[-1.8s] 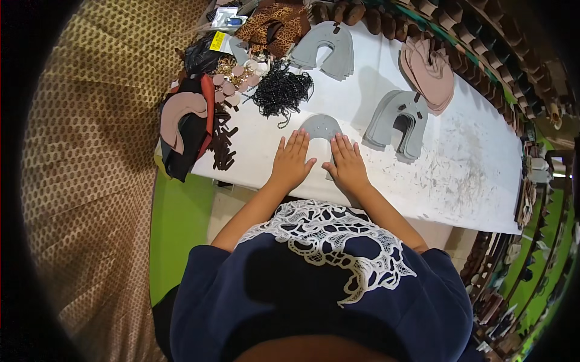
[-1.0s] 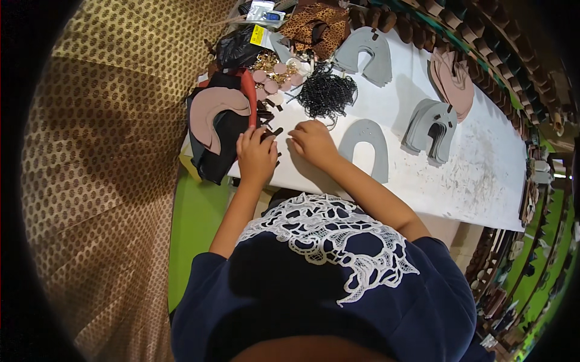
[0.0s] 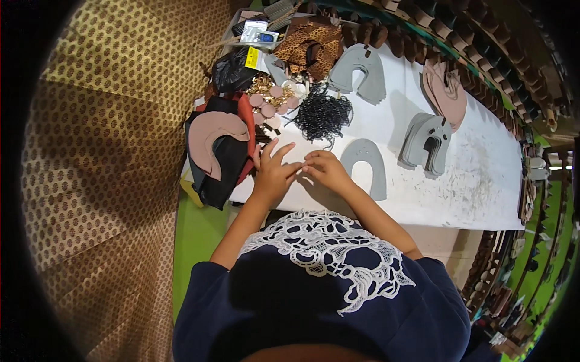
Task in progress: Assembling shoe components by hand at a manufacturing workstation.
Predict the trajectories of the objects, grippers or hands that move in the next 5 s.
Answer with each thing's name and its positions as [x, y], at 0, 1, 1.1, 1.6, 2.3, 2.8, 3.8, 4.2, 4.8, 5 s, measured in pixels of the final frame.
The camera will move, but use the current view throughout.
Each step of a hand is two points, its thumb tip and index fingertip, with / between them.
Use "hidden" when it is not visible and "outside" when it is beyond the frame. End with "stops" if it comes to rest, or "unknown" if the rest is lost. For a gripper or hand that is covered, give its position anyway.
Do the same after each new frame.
small brown strip: [303, 166] [371, 158] [371, 158] [369, 157] [365, 154] [372, 159] [374, 158] [375, 160] [368, 158] [368, 158]
left hand: [296, 171]/[300, 166] [352, 159]/[346, 143] [350, 155]/[345, 139] [353, 154]/[347, 146] [356, 156]/[348, 151] [356, 161]/[354, 155] [360, 146]/[354, 144] [356, 153]/[357, 150] [352, 149]/[351, 147] [352, 149]/[352, 146]
right hand: [305, 170]/[305, 163] [368, 158]/[370, 158] [367, 158]/[369, 158] [366, 159]/[368, 155] [354, 173]/[364, 156] [366, 180]/[371, 162] [365, 178]/[369, 161] stops

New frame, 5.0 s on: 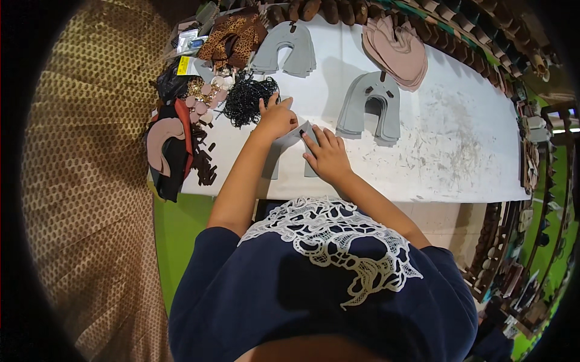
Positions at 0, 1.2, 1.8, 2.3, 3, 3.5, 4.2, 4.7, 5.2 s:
small brown strip: hidden hidden hidden hidden hidden [217, 148] [252, 150] [284, 141] [285, 135]
left hand: [293, 127]/[293, 125] [295, 137]/[295, 122] [298, 146]/[297, 127] [287, 164]/[284, 144] [210, 162]/[209, 156] [213, 158]/[210, 149] [252, 153]/[251, 150] [279, 144]/[277, 142] [282, 137]/[278, 137]
right hand: [306, 155]/[306, 135] [306, 155]/[307, 136] [307, 155]/[306, 135] [310, 153]/[311, 148] [225, 160]/[223, 154] [225, 152]/[226, 148] [258, 151]/[262, 148] [293, 143]/[297, 138] [304, 137]/[306, 130]

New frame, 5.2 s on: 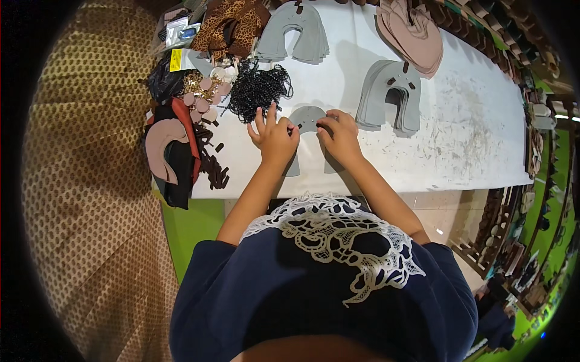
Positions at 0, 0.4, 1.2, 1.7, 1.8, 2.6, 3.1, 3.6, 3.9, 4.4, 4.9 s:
left hand: [294, 130]/[290, 130] [295, 140]/[297, 131] [307, 140]/[298, 121] [313, 148]/[300, 126] [311, 148]/[300, 125] [308, 148]/[301, 126] [309, 147]/[302, 124] [309, 146]/[296, 121] [309, 146]/[295, 119] [308, 146]/[290, 119] [307, 147]/[296, 121]
right hand: [320, 130]/[321, 121] [308, 123]/[312, 112] [303, 123]/[307, 118] [304, 121]/[314, 111] [303, 125]/[314, 112] [303, 108]/[312, 113] [309, 120]/[307, 118] [305, 113]/[309, 109] [305, 113]/[308, 110] [306, 110]/[311, 107] [298, 109]/[309, 104]

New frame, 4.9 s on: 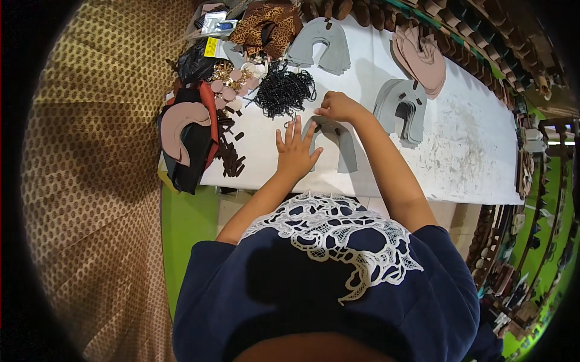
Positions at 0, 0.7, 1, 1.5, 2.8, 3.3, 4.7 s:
grey U-shaped shoe upper: [326, 125] [324, 121] [327, 121] [327, 121] [413, 107] [410, 92] [406, 92]
small brown strip: [337, 132] [337, 130] [338, 129] [337, 129] [421, 117] [418, 102] [417, 102]
small brown strip: [318, 129] [318, 128] [317, 128] [317, 127] [402, 110] [401, 95] [399, 96]
right hand: [316, 113]/[325, 111] [324, 122]/[329, 114] [338, 118]/[338, 112] [339, 143]/[339, 133] [422, 123]/[426, 125] [406, 110]/[415, 96] [333, 74]/[331, 68]

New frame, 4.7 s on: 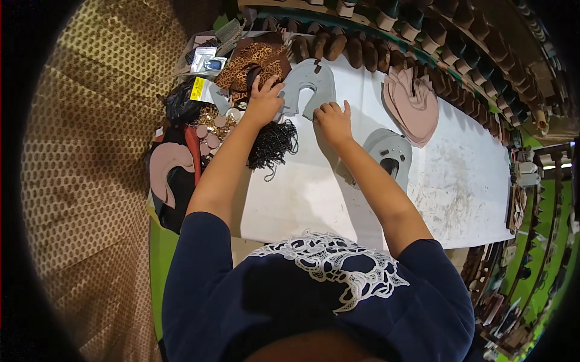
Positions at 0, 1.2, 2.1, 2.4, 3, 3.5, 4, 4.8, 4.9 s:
grey U-shaped shoe upper with brown top tab: [311, 77] [305, 164] stops
small brown strip: hidden hidden hidden hidden [216, 193] [230, 190] [267, 195] [317, 170] [317, 171]
left hand: [278, 105]/[279, 103] [306, 195]/[302, 172] [218, 197]/[215, 192] [216, 195]/[214, 194] [214, 194]/[212, 192] [227, 194]/[225, 191] [266, 198]/[261, 194] [303, 170]/[302, 153] [303, 167]/[303, 148]
right hand: [320, 120]/[318, 114] [307, 196]/[309, 173] [245, 195]/[245, 190] [241, 196]/[242, 192] [235, 194]/[235, 189] [236, 194]/[235, 189] [272, 198]/[272, 195] [319, 179]/[321, 176] [318, 179]/[319, 175]

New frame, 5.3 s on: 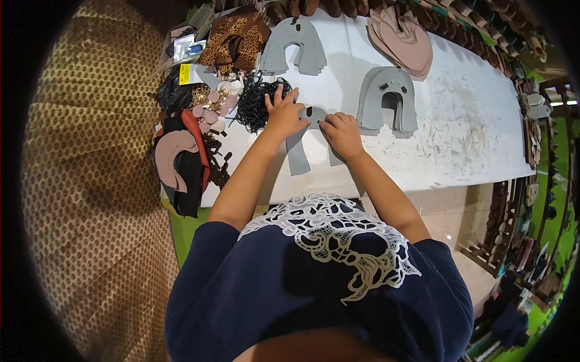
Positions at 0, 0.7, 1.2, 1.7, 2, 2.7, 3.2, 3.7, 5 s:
grey U-shaped shoe upper with brown top tab: [313, 119] [315, 120] [322, 124] [322, 128] [321, 129] [315, 121] [315, 120] [316, 116] [308, 119]
left hand: [307, 124]/[302, 112] [311, 124]/[306, 119] [316, 130]/[312, 125] [319, 127]/[314, 124] [315, 122]/[312, 120] [307, 117]/[304, 118] [319, 113]/[308, 115] [311, 121]/[304, 111] [247, 164]/[241, 153]
right hand: [324, 130]/[322, 125] [319, 137]/[321, 124] [321, 142]/[324, 129] [329, 144]/[332, 136] [329, 144]/[331, 134] [327, 142]/[325, 126] [328, 141]/[324, 125] [327, 141]/[324, 125] [277, 159]/[274, 152]

